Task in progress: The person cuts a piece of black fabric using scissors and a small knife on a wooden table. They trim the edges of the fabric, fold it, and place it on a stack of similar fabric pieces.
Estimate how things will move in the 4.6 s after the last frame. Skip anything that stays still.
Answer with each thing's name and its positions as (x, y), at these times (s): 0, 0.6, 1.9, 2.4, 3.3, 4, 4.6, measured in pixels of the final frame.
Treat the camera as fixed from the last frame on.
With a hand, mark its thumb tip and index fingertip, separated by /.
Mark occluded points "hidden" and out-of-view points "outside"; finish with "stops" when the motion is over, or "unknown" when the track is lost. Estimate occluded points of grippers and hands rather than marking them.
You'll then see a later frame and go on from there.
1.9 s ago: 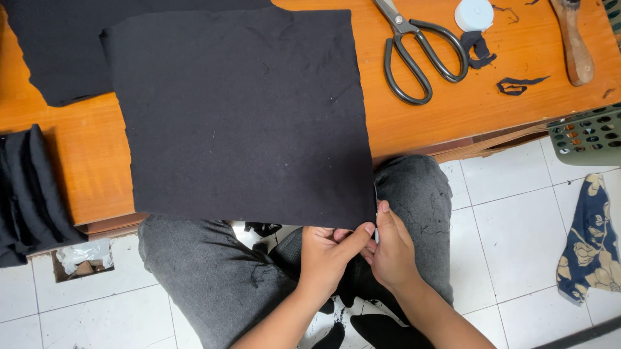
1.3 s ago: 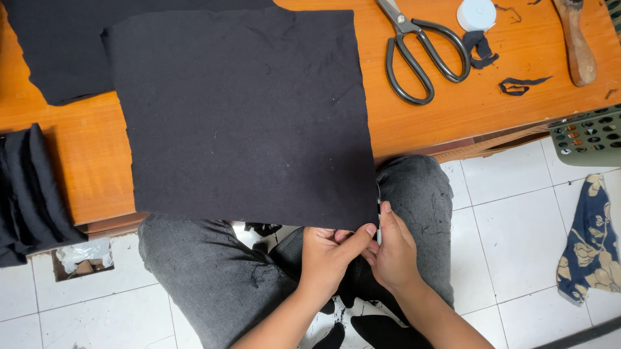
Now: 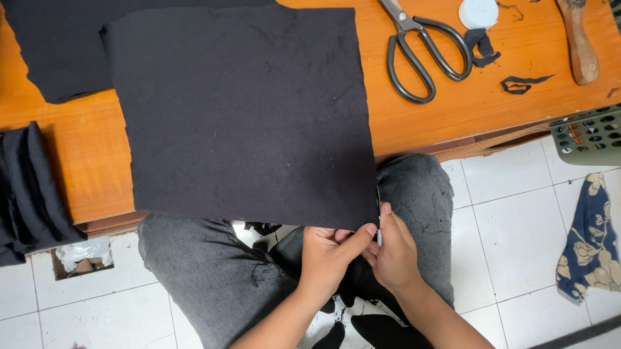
black fabric panel: (247, 116) (247, 117) (256, 120) (259, 94) outside (261, 59) (265, 42)
small thread snips: (378, 218) (381, 217) (397, 206) (403, 172) (425, 113) (410, 141) (415, 144)
left hand: (373, 227)/(351, 251) (375, 227)/(376, 247) (381, 280)/(341, 302) (351, 61)/outside (396, 16)/(365, 35) (379, 132)/(391, 122) (403, 116)/(401, 111)
right hand: (384, 205)/(373, 236) (388, 203)/(384, 236) (379, 209)/(374, 222) (382, 172)/(380, 185) (442, 116)/(410, 116) (407, 160)/(412, 133) (415, 165)/(425, 135)

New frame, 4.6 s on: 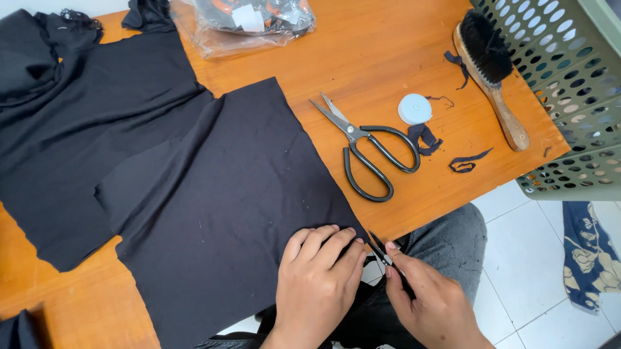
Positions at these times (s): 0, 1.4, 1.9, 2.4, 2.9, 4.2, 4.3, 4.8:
small thread snips: (383, 255) (388, 251) (384, 247) (381, 247) (381, 244) (377, 239) stops
right hand: (389, 274)/(390, 248) (398, 269)/(398, 248) (395, 265)/(393, 247) (391, 267)/(389, 246) (392, 261)/(390, 241) (382, 254)/(384, 237) stops

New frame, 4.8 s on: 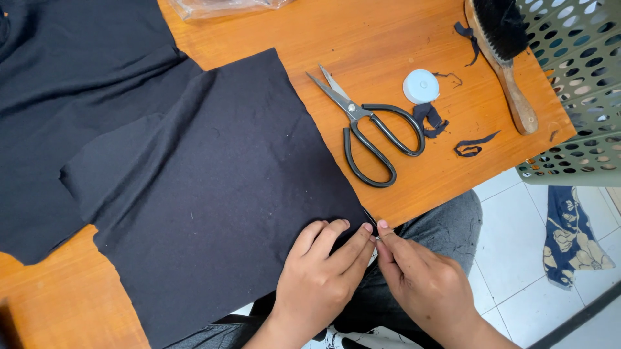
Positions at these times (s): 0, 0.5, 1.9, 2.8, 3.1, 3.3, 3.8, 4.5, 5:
small thread snips: (376, 230) (375, 229) (374, 229) (381, 237) (381, 236) (379, 237) (381, 238) (380, 237) (396, 259)
right hand: (381, 247)/(384, 225) (383, 247)/(382, 225) (380, 250)/(378, 227) (385, 249)/(379, 227) (384, 250)/(380, 228) (383, 251)/(379, 229) (382, 252)/(381, 228) (383, 248)/(378, 226) (398, 274)/(398, 249)

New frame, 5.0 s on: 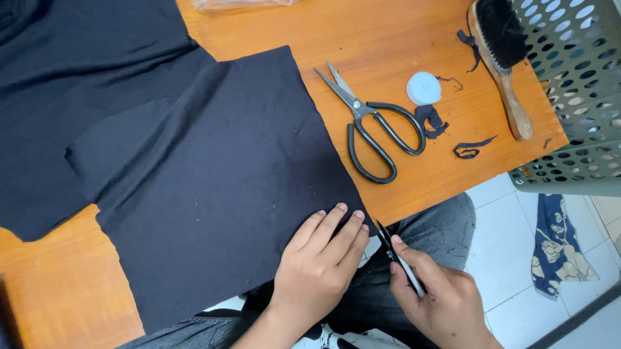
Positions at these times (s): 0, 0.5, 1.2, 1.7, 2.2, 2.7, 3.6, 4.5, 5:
black fabric panel: (226, 186) (228, 188) (226, 187) (225, 186) (219, 211) (211, 208) (199, 203) (184, 188) (187, 186)
small thread snips: (394, 253) (388, 244) (383, 237) (382, 236) (401, 193) (306, 151) (352, 236) (359, 252) (372, 258)
left hand: (359, 238)/(368, 229) (361, 240)/(369, 233) (362, 238)/(367, 232) (360, 239)/(368, 230) (347, 295)/(349, 293) unknown
right hand: (395, 268)/(396, 243) (388, 251)/(386, 233) (384, 248)/(382, 225) (384, 244)/(381, 221) (403, 216)/(398, 202) (306, 150)/(294, 171) (349, 248)/(352, 240) (350, 262)/(355, 248) (362, 262)/(349, 230)

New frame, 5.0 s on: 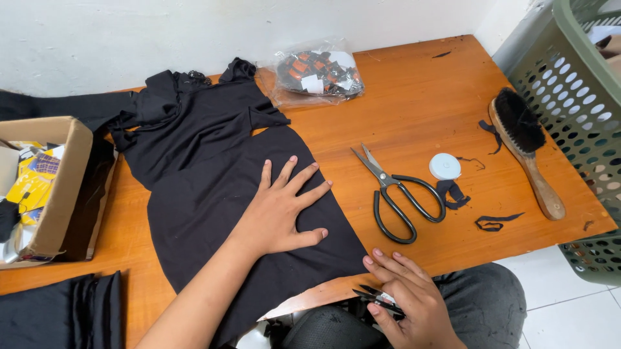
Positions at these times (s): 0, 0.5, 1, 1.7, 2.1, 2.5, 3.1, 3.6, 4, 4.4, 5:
black fabric panel: (250, 223) (251, 233) (244, 239) (245, 245) (250, 262) (238, 266) (239, 231) (235, 227) (229, 229) stops
small thread snips: (379, 300) (409, 288) (411, 301) (410, 262) (336, 257) (336, 277) (336, 306) (348, 315) (380, 340) (380, 297) (356, 273)
left hand: (326, 232)/(327, 182) (328, 210)/(321, 164) (302, 253)/(320, 229) (228, 270)/(223, 235) (215, 305)/(196, 253) (237, 239)/(215, 202) (280, 201)/(283, 154) (308, 216)/(304, 169) (312, 207)/(300, 179) (333, 295)/(333, 256) (331, 294)/(338, 261)
right hand: (370, 299)/(364, 274) (398, 290)/(397, 282) (398, 304)/(404, 304) (398, 266)/(396, 254) (330, 271)/(326, 237) outside/(311, 339) (321, 313)/(339, 292) (333, 317)/(360, 320) (372, 341)/(381, 334) (385, 307)/(378, 282) (364, 299)/(362, 277)

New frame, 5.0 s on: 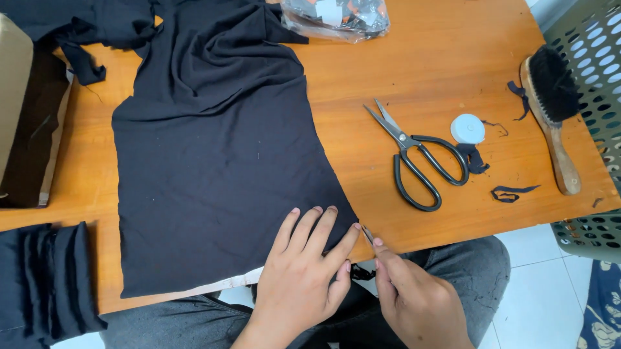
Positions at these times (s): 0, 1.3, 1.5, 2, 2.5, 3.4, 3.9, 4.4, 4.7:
black fabric panel: (228, 184) (217, 187) stops
small thread snips: (371, 238) (364, 234) (364, 234) (362, 230) stops
left hand: (347, 262)/(358, 226) (335, 259)/(341, 221) stops
right hand: (378, 267)/(378, 244) (385, 258)/(370, 237) (385, 257)/(370, 237) (375, 261)/(366, 234) (369, 259)/(367, 238) (372, 259)/(370, 235) (368, 252)/(365, 233) stops

